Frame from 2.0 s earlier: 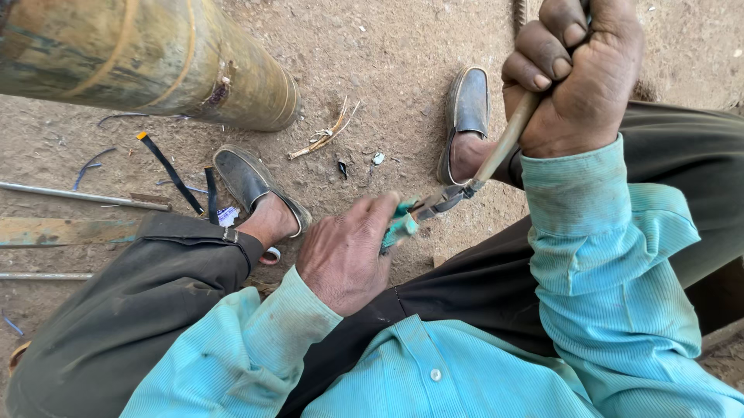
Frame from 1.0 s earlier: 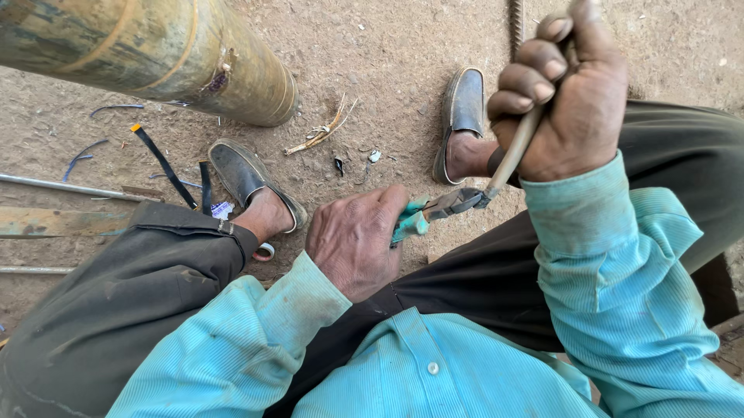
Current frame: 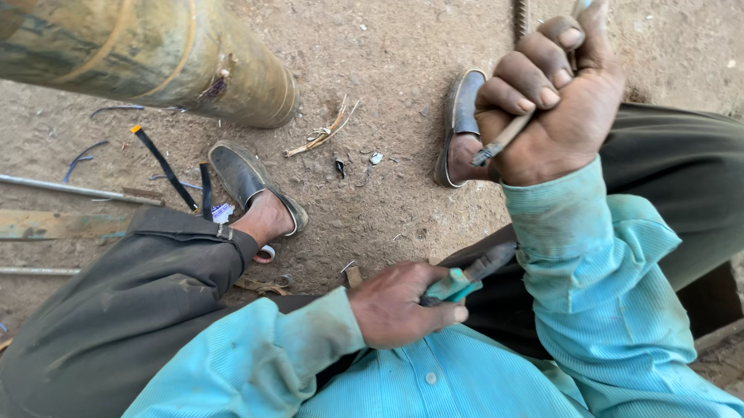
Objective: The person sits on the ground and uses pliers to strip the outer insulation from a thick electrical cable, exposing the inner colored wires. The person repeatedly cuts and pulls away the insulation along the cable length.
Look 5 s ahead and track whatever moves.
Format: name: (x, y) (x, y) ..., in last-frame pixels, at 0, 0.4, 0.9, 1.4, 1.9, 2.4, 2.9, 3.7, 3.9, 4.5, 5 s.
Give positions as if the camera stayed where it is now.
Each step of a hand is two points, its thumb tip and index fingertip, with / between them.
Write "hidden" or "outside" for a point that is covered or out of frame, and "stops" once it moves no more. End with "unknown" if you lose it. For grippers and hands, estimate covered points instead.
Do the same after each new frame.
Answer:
teal-handled cutting pliers: (456, 282) (416, 197) (397, 176) (408, 204) (416, 200) (413, 200) (412, 203) (410, 197) (409, 197) (404, 195) (402, 190)
thick gray electrical cable: (535, 102) (533, 98) (463, 85) (511, 114) (504, 125) (496, 127) (501, 127) (503, 122) (497, 123) stops
left hand: (464, 315)/(456, 297) (431, 239)/(424, 219) (408, 221)/(413, 201) (414, 231)/(400, 210) (401, 234)/(400, 167) (383, 227)/(384, 189) (402, 220)/(391, 203) (400, 232)/(391, 174) (392, 234)/(388, 166) (400, 223)/(380, 191) (400, 205)/(382, 187)
right hand: (607, 1)/(575, 63) (593, 2)/(544, 60) (428, 97)/(438, 101) (555, 18)/(516, 45) (555, 21)/(521, 45) (556, 22)/(519, 47) (563, 22)/(527, 49) (563, 7)/(522, 41) (563, 2)/(519, 48) (564, 7)/(521, 42) (560, 11)/(523, 33)

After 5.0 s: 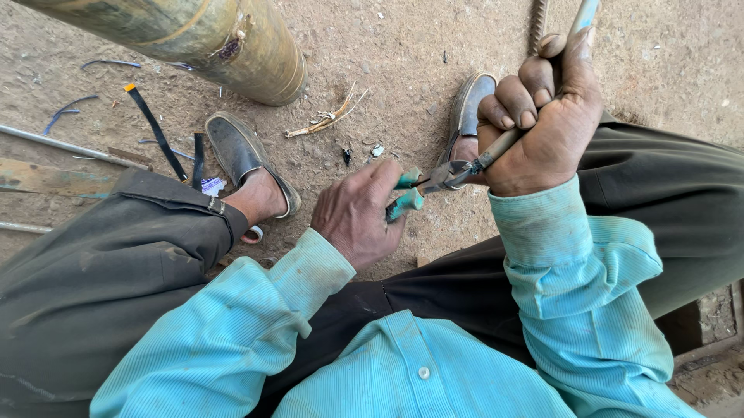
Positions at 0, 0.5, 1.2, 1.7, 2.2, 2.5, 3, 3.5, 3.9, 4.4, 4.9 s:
teal-handled cutting pliers: (416, 188) (419, 207) (420, 193) (417, 196) (400, 175) (412, 196) (444, 232) (406, 204) (421, 206) (422, 205) (434, 217)
thick gray electrical cable: (515, 134) (512, 134) (511, 137) (509, 137) (507, 134) (505, 135) (513, 132) (514, 137) (508, 139) stops
left hand: (412, 202)/(396, 182) (431, 235)/(417, 219) (400, 227)/(389, 180) (416, 218)/(398, 197) (384, 190)/(367, 172) (412, 213)/(400, 203) (461, 260)/(456, 264) (402, 227)/(382, 211) (415, 234)/(392, 216) (409, 227)/(396, 209) (451, 245)/(428, 251)
right hand: (594, 38)/(557, 53) (585, 35)/(547, 55) (584, 39)/(544, 55) (586, 42)/(547, 63) (566, 43)/(524, 68) (562, 41)/(528, 60) (553, 36)/(521, 52) (558, 32)/(522, 63) (554, 28)/(508, 58) (551, 27)/(506, 61) (562, 28)/(523, 59)

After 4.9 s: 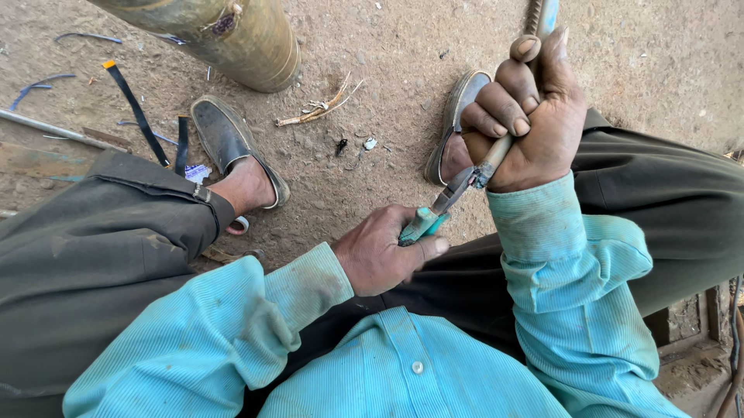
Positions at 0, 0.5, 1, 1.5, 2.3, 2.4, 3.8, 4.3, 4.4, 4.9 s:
teal-handled cutting pliers: (430, 217) (444, 231) (412, 176) (422, 206) (456, 231) (456, 229) (428, 178) (419, 178) stops
thick gray electrical cable: (507, 140) (520, 138) (505, 99) (516, 137) (543, 143) (544, 142) (540, 123) (528, 123) (524, 124) (515, 127)
left hand: (446, 247)/(422, 251) (468, 256)/(456, 284) (386, 186)/(375, 173) (434, 230)/(413, 230) (458, 250)/(461, 310) (459, 249)/(462, 312) (417, 211)/(415, 137) (403, 206)/(390, 154) (397, 208)/(390, 150) (393, 195)/(385, 175)
right hand: (572, 33)/(531, 61) (568, 36)/(549, 56) (536, 36)/(496, 60) (580, 30)/(542, 84) (608, 10)/(583, 81) (614, 6)/(589, 79) (617, 1)/(576, 62) (595, 8)/(528, 21) (592, 7)/(525, 26) (581, 6)/(516, 25)

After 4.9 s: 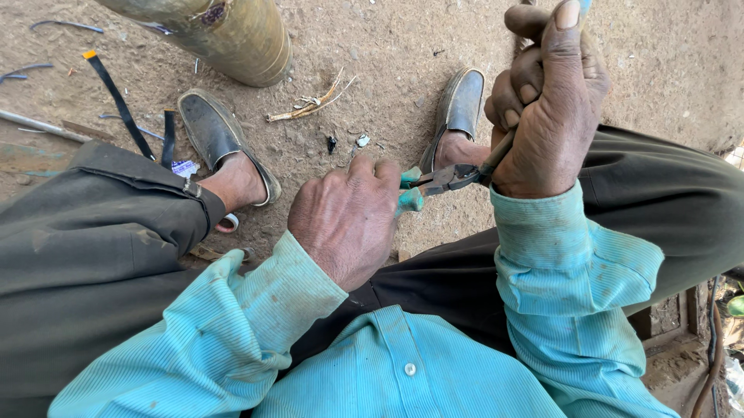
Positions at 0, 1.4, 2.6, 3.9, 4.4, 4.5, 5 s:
teal-handled cutting pliers: (413, 187) (422, 212) (408, 187) (358, 194) (352, 180) stops
thick gray electrical cable: (509, 137) (510, 127) (497, 133) (494, 136) (478, 140) (480, 138) (478, 131)
left hand: (384, 202)/(376, 181) (443, 237)/(419, 239) (392, 207)/(380, 186) (367, 167)/(354, 158) (468, 171)/(462, 163) (460, 178)/(453, 174) (454, 182)/(454, 172)
right hand: (578, 18)/(512, 35) (582, 17)/(519, 22) (571, 27)/(508, 31) (544, 42)/(506, 43) (553, 38)/(496, 38) (556, 41)/(499, 40) (547, 43)/(504, 42)

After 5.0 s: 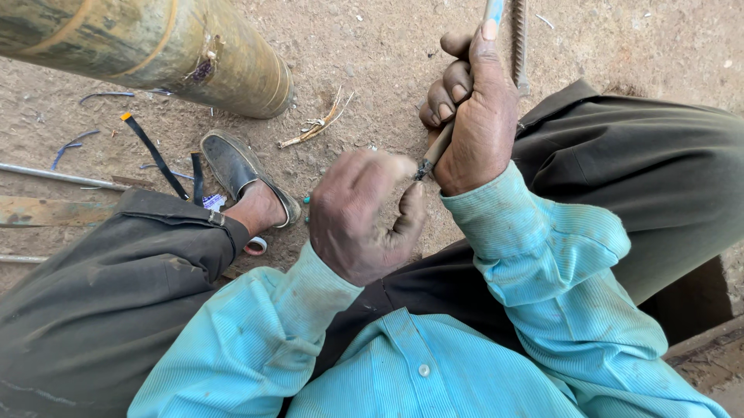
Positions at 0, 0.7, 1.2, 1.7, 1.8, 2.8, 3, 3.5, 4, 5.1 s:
thick gray electrical cable: (448, 131) (441, 132) (451, 128) (434, 64) (420, 34) outside outside (489, 21) (441, 29) (449, 44)
left hand: (417, 187)/(410, 179) (427, 169)/(412, 170) (431, 184)/(422, 155) (377, 184)/(372, 135) (362, 173)/(363, 146) (340, 145)/(340, 100) (344, 160)/(339, 127) (334, 136)/(330, 112) (330, 97)/(323, 95) (366, 160)/(374, 143)
right hand: (494, 38)/(455, 45) (488, 36)/(446, 51) (501, 36)/(460, 58) (494, 118)/(506, 95) (434, 174)/(425, 91) (384, 144)/(364, 105) (389, 149)/(373, 111) (381, 128)/(364, 97) (408, 173)/(388, 154) (421, 190)/(429, 182)

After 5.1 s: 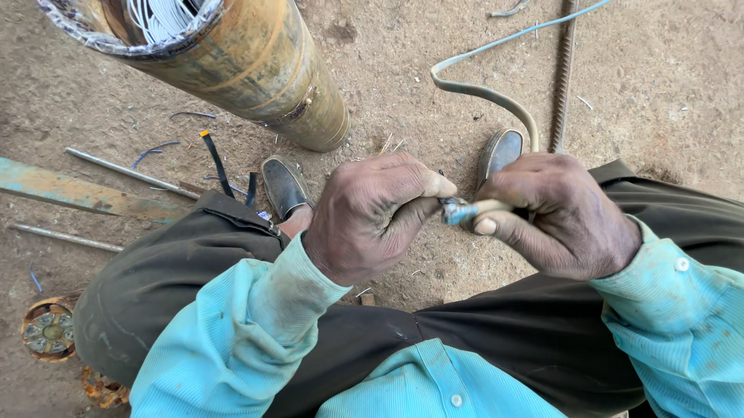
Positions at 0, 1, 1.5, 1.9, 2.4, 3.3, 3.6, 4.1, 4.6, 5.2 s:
teal-handled cutting pliers: (375, 238) (375, 238) (375, 238) (375, 238) (375, 238) (375, 238) (375, 238) (375, 238) (389, 194) (480, 181)
thick gray electrical cable: (521, 114) (524, 111) (523, 110) (519, 107) (523, 109) (518, 104) (521, 112) (533, 181) (534, 144) (497, 125)
left hand: (435, 196)/(446, 185) (401, 145)/(416, 130) (404, 145)/(415, 147) (411, 163)/(403, 156) (388, 147)/(407, 125) (456, 218)/(455, 217) (458, 214)/(453, 216) (373, 199)/(372, 196) (370, 210)/(368, 206) (386, 203)/(383, 196)
right hand: (476, 229)/(482, 222) (475, 250)/(472, 222) (478, 246)/(472, 220) (478, 245)/(473, 221) (482, 242)/(476, 217) (499, 187)/(501, 147) (573, 145)/(509, 155) (566, 115)/(541, 141) (557, 115)/(523, 134) (497, 138)/(472, 127)

